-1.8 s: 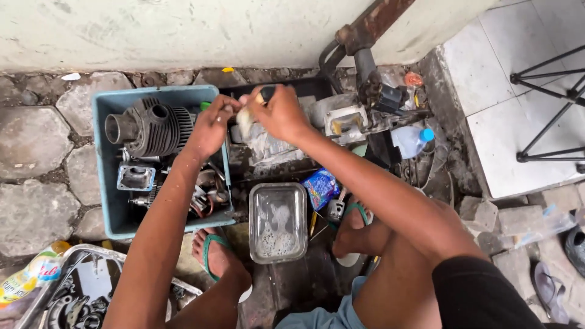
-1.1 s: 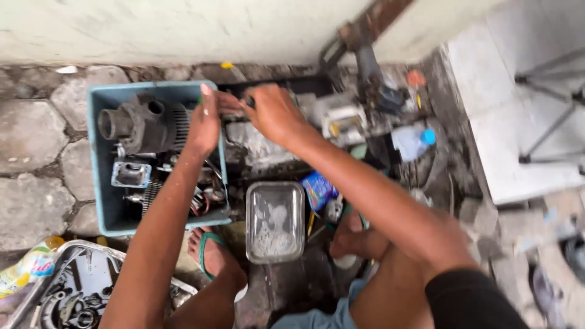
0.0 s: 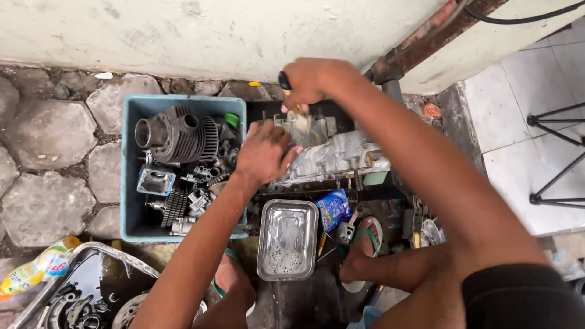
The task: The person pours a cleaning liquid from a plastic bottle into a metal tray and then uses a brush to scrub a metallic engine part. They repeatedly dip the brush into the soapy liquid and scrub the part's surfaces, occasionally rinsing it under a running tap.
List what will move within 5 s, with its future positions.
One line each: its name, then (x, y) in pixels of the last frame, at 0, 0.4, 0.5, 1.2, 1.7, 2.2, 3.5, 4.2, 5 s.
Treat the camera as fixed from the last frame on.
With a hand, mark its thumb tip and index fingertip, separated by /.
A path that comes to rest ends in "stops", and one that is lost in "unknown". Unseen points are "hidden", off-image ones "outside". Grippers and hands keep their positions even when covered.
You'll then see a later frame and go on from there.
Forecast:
paintbrush with wooden black-tipped handle: (293, 102) (309, 104) (315, 98) (319, 111) (319, 111) (317, 114) (311, 116) (304, 118) (387, 132)
left hand: (297, 146)/(282, 140) (304, 169)/(288, 142) (305, 170)/(287, 141) (302, 146)/(298, 125) (300, 139)/(295, 116) (304, 146)/(291, 122) (291, 139)/(290, 118) (282, 140)/(283, 113) (277, 139)/(280, 115)
right hand: (286, 111)/(301, 110) (308, 107)/(307, 112) (310, 112)/(315, 116) (313, 124)/(324, 125) (312, 124)/(326, 126) (306, 114)/(325, 123) (308, 123)/(327, 124) (301, 127)/(307, 134) (383, 124)/(386, 132)

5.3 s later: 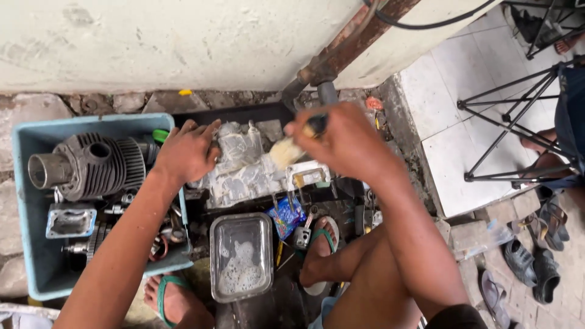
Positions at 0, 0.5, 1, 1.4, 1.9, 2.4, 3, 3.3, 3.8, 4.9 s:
paintbrush with wooden black-tipped handle: (300, 140) (317, 130) (316, 132) (322, 127) (280, 143) (269, 142) (261, 175) (265, 180) (282, 200) (358, 224)
left hand: (212, 145)/(217, 121) (211, 146)/(217, 122) (212, 145)/(212, 118) (212, 144)/(213, 118) (211, 145)/(211, 118) (212, 144)/(210, 118) (212, 142)/(208, 118) (212, 141)/(208, 115) (210, 139)/(210, 114) (248, 194)/(249, 153)
right hand: (296, 126)/(302, 144) (307, 120)/(320, 138) (307, 114)/(317, 131) (315, 109)/(318, 119) (265, 130)/(275, 140) (257, 140)/(275, 156) (269, 178)/(267, 171) (278, 186)/(276, 187) (270, 205)/(284, 210) (357, 236)/(349, 218)

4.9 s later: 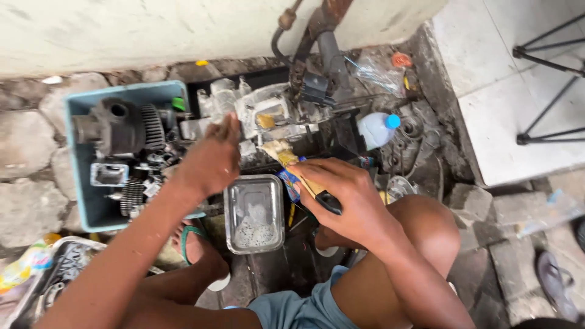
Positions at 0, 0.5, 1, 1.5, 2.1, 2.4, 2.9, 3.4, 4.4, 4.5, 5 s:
paintbrush with wooden black-tipped handle: (302, 175) (311, 166) (287, 166) (293, 158) (311, 158) (319, 158) (298, 170) (303, 160) (326, 161) (338, 151) (333, 148)
left hand: (231, 159)/(232, 121) (243, 173)/(241, 139) (260, 170)/(240, 126) (260, 174)/(237, 128) (245, 174)/(234, 126) (243, 175)/(230, 127) (244, 174)/(227, 127) (244, 175)/(228, 128) (242, 174)/(226, 126) (241, 171)/(227, 126) (240, 171)/(222, 127)
right hand: (302, 188)/(290, 169) (307, 177)/(299, 157) (287, 168)/(281, 157) (292, 166)/(289, 155) (309, 164)/(309, 155) (310, 161)/(310, 157) (299, 175)/(294, 165) (309, 173)/(310, 158) (333, 163)/(327, 152) (334, 157)/(328, 150) (347, 145)/(338, 140)

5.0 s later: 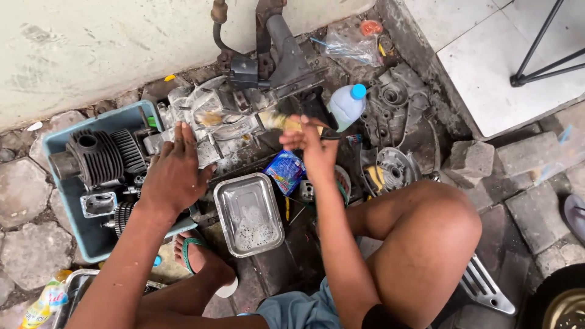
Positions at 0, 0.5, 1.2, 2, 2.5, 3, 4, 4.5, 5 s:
paintbrush with wooden black-tipped handle: (296, 125) (293, 122) (281, 154) (290, 139) (294, 139) (306, 125) (314, 118) (336, 127) (305, 121)
left hand: (211, 167)/(184, 129) (210, 170)/(182, 131) (214, 170)/(196, 137) (220, 174)/(197, 134) (217, 169)/(187, 134) (215, 166)/(181, 132) (214, 165)/(181, 129) (215, 165)/(182, 129) (224, 150)/(181, 115)
right hand: (309, 119)/(299, 116) (309, 108)/(296, 108) (304, 142)/(296, 143) (287, 137)/(280, 122) (293, 135)/(283, 124) (312, 119)/(302, 106) (314, 120)/(314, 104) (331, 122)/(331, 107) (303, 123)/(295, 115)

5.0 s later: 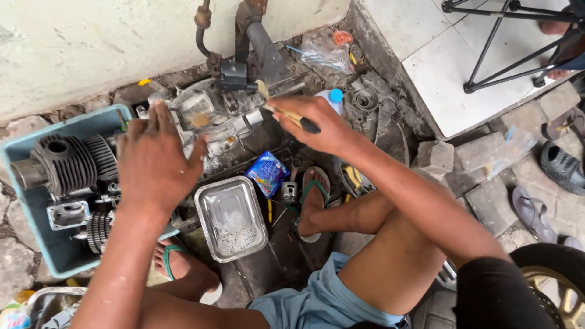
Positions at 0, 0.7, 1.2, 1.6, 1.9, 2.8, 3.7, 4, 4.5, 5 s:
paintbrush with wooden black-tipped handle: (286, 111) (280, 118) (273, 114) (284, 102) (296, 93) (306, 98) (280, 107) (285, 141) (253, 193) (253, 210)
left hand: (207, 142)/(160, 108) (213, 141)/(175, 100) (209, 124)/(180, 101) (214, 129)/(184, 108) (220, 138)/(188, 110) (221, 149)/(178, 108) (223, 147)/(176, 109) (221, 148)/(177, 111) (203, 167)/(176, 128) (203, 168)/(173, 130)
right hand: (285, 114)/(276, 106) (274, 117)/(268, 103) (272, 121)/(263, 106) (277, 107)/(271, 88) (293, 93)/(285, 82) (318, 102)/(316, 96) (293, 111)/(291, 108) (291, 140)/(287, 134) (247, 195)/(244, 190) (246, 217)/(247, 213)

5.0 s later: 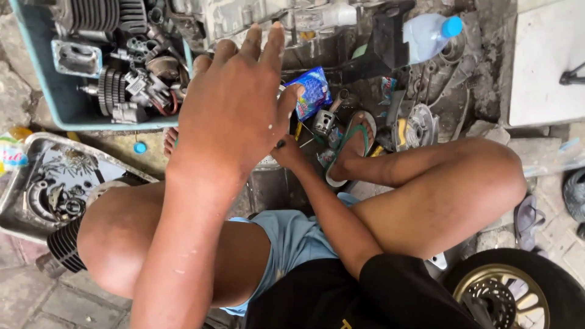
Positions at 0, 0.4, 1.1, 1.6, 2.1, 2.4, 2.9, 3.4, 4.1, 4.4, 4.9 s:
paintbrush with wooden black-tipped handle: (280, 143) (357, 90) (403, 51) (408, 47) (399, 55) (366, 84) (353, 73) (355, 54) (341, 64) (318, 87) (305, 97)
left hand: (289, 92)/(270, 25) (307, 83)/(288, 15) (327, 69)/(305, 15) (321, 71)/(299, 13) (318, 60)/outside (307, 19)/outside (301, 26)/outside (301, 29)/outside (286, 23)/outside (288, 23)/outside (272, 11)/outside
right hand: (271, 149)/(272, 144) (361, 91)/(358, 80) (393, 51)/(411, 32) (390, 55)/(398, 36) (398, 50)/(399, 33) (367, 85)/(369, 70) (350, 63)/(355, 48) (357, 47)/(351, 32) (346, 65)/(338, 44) (313, 73)/(316, 53) (297, 72)/(299, 58)

